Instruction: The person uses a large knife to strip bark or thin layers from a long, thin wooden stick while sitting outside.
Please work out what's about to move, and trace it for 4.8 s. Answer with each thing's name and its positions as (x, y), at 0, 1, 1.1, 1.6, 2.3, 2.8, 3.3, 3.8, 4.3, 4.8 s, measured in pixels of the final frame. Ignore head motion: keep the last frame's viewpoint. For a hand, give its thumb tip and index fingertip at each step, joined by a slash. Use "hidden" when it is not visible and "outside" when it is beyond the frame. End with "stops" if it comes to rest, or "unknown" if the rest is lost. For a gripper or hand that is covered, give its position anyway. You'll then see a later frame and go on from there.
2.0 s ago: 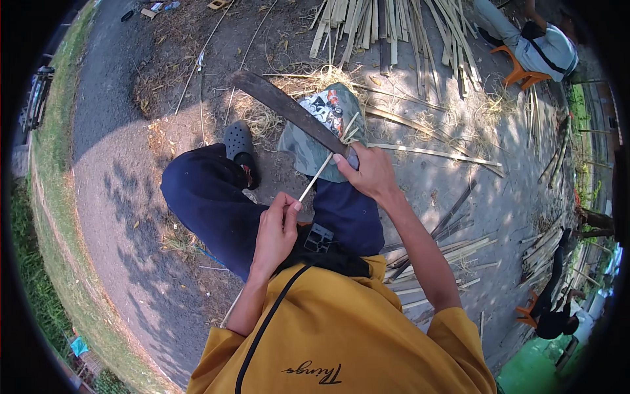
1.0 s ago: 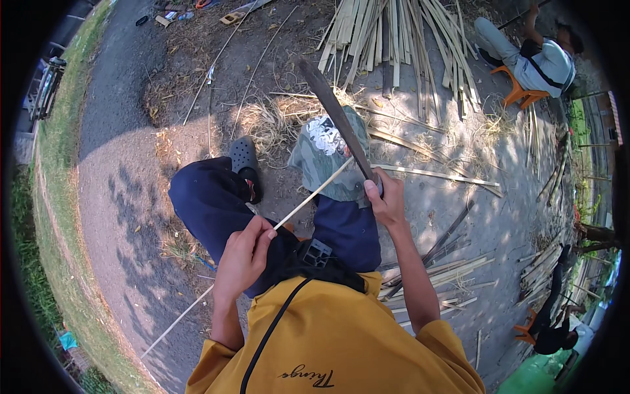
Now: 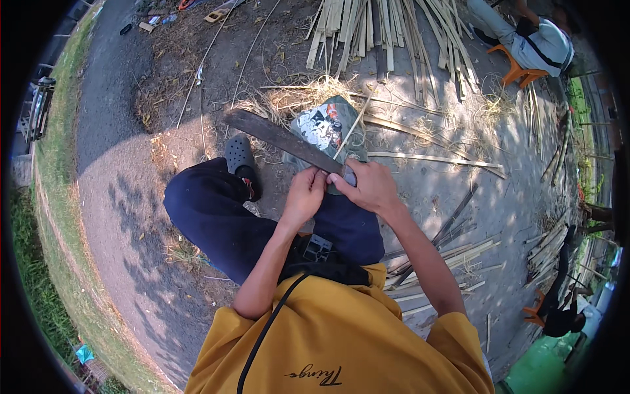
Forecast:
large machete knife: (295, 146) (295, 139) (289, 149) (306, 133) (300, 138) (299, 140) (305, 130) stops
long thin bamboo stick: (317, 177) (300, 220) (309, 203) (310, 206) (299, 226) (294, 230) (295, 232) (282, 251) (281, 254) (271, 260)
left hand: (324, 168)/(325, 182) (301, 211)/(302, 225) (309, 198)/(309, 212) (310, 200)/(310, 215) (301, 215)/(301, 225) (297, 220)/(297, 230) (298, 226)/(296, 237) (289, 238)/(289, 246) (291, 238)/(289, 245) (284, 240)/(282, 247)

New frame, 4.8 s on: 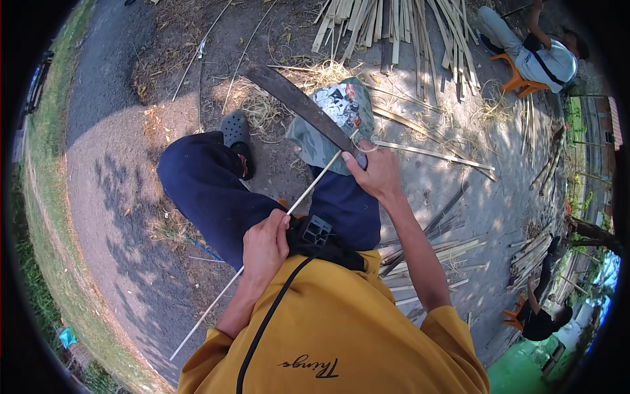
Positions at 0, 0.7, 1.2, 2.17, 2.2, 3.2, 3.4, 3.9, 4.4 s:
large machete knife: (313, 114) (408, 104) (450, 132) (345, 127) (345, 127) (357, 122) (338, 129) (340, 126) (319, 140)
long thin bamboo stick: (268, 238) (265, 231) (289, 213) (307, 197) (306, 198) (317, 179) (317, 180) (319, 184) (335, 162)
left hand: (283, 218)/(280, 226) (266, 227)/(267, 228) (297, 207)/(291, 205) (323, 192)/(309, 174) (316, 199)/(303, 180) (326, 169)/(321, 162) (331, 167)/(321, 157) (295, 211)/(292, 212) (328, 171)/(326, 175)
right hand: (346, 153)/(359, 151) (389, 153)/(387, 159) (405, 166)/(408, 171) (351, 178)/(363, 179) (350, 178)/(363, 179) (368, 178)/(376, 176) (356, 175)/(367, 173) (356, 173)/(367, 172) (348, 181)/(364, 179)

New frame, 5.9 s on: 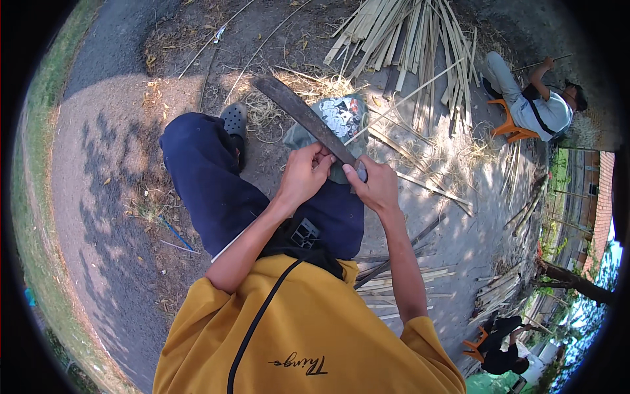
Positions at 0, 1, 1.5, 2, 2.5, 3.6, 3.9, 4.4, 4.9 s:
large machete knife: (317, 128) (329, 120) (326, 113) (322, 113) (344, 110) (317, 126) (317, 122) (341, 116) (343, 115)
long thin bamboo stick: (332, 155) (305, 182) (273, 210) (241, 222) (227, 225) (327, 159) (327, 158) (247, 228) (219, 235)
left hand: (331, 156)/(331, 155) (293, 190)/(289, 195) (235, 248)/(231, 255) (175, 282)/(170, 287) (163, 284)/(160, 286) (332, 156)/(332, 157) (322, 162)/(320, 165) (192, 273)/(187, 277) (135, 304)/(131, 305)
right hand: (344, 166)/(358, 169) (344, 153)/(356, 156) (341, 151)/(353, 157) (341, 153)/(352, 157) (354, 152)/(358, 159) (339, 162)/(352, 170) (337, 159)/(350, 166) (352, 156)/(360, 158) (356, 155)/(358, 162)

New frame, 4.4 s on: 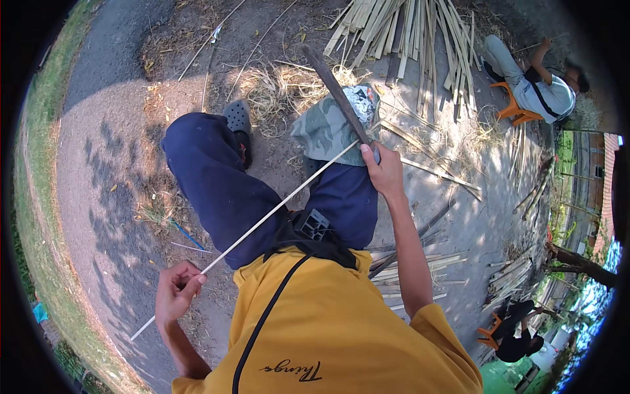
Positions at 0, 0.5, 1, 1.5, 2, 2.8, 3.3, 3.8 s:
large machete knife: (345, 106) (347, 104) (435, 115) (325, 115) (333, 111) (334, 113) (342, 108) (337, 106)
long thin bamboo stick: (258, 224) (230, 233) (294, 166) (343, 148) (320, 168) (253, 208) (248, 210) (267, 210)
left hand: (204, 272)/(200, 277) (148, 307)/(145, 309) (248, 200)/(243, 205) (340, 151)/(336, 154) (306, 181)/(301, 186) (191, 257)/(184, 262) (180, 261)/(175, 262) (293, 193)/(290, 177)
right hand: (360, 145)/(367, 147) (363, 144)/(365, 152) (420, 157)/(404, 168) (349, 153)/(361, 160) (354, 147)/(364, 156) stops

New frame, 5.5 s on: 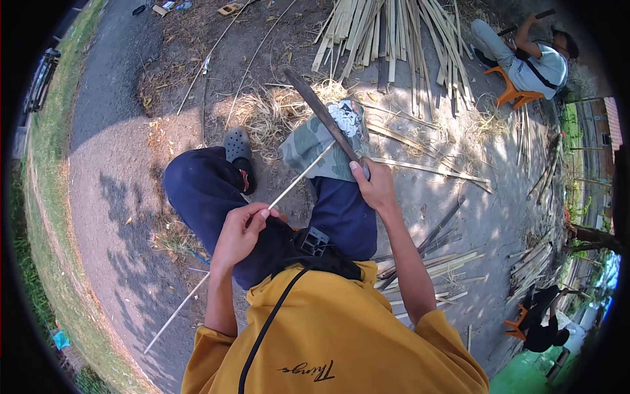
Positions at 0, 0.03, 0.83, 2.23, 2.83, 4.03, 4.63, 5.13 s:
large machete knife: (330, 124) (331, 124) (362, 128) (286, 140) (312, 124) (337, 114) (398, 178) (385, 201)
long thin bamboo stick: (251, 225) (249, 227) (272, 217) (272, 225) (275, 226) (232, 258) (240, 223) (243, 209)
left hand: (269, 209)/(275, 215) (268, 208)/(273, 214) (303, 187)/(307, 194) (286, 203)/(289, 207) (290, 205)/(292, 209) (234, 253)/(236, 257) (265, 208)/(265, 208) (278, 196)/(276, 195)
right hand: (351, 162)/(361, 169) (352, 163)/(362, 169) (378, 178)/(381, 190) (322, 172)/(336, 166) (336, 164)/(349, 165) (360, 153)/(359, 169) (387, 192)/(386, 204) (372, 214)/(380, 220)

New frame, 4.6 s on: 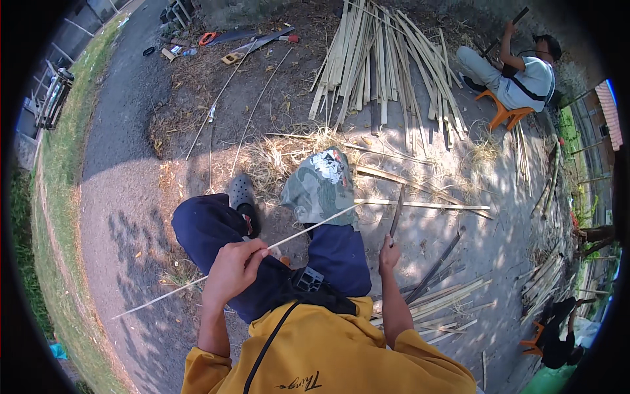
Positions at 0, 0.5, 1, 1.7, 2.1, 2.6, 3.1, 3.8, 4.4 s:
large machete knife: (397, 217) (387, 240) (380, 243) (380, 243) hidden hidden hidden hidden hidden
long thin bamboo stick: (241, 260) (244, 248) (241, 229) (248, 184) (267, 182) (310, 111) (265, 114) (298, 108) (305, 78)
left hand: (263, 248)/(264, 247) (275, 238)/(274, 237) (284, 221)/(286, 217) (286, 188)/(288, 182) (309, 193)/(321, 185) (189, 122)/(172, 88) (128, 121)/(128, 112) (148, 129)/(145, 126) (155, 119)/(148, 125)
right hand: (387, 231)/(387, 243) (375, 254)/(383, 259) (389, 197)/(385, 180) (469, 218)/(459, 225) (427, 214)/(448, 191) (458, 190)/(456, 184) (432, 153)/(427, 151) (462, 150)/(468, 149) (465, 159)/(473, 161)

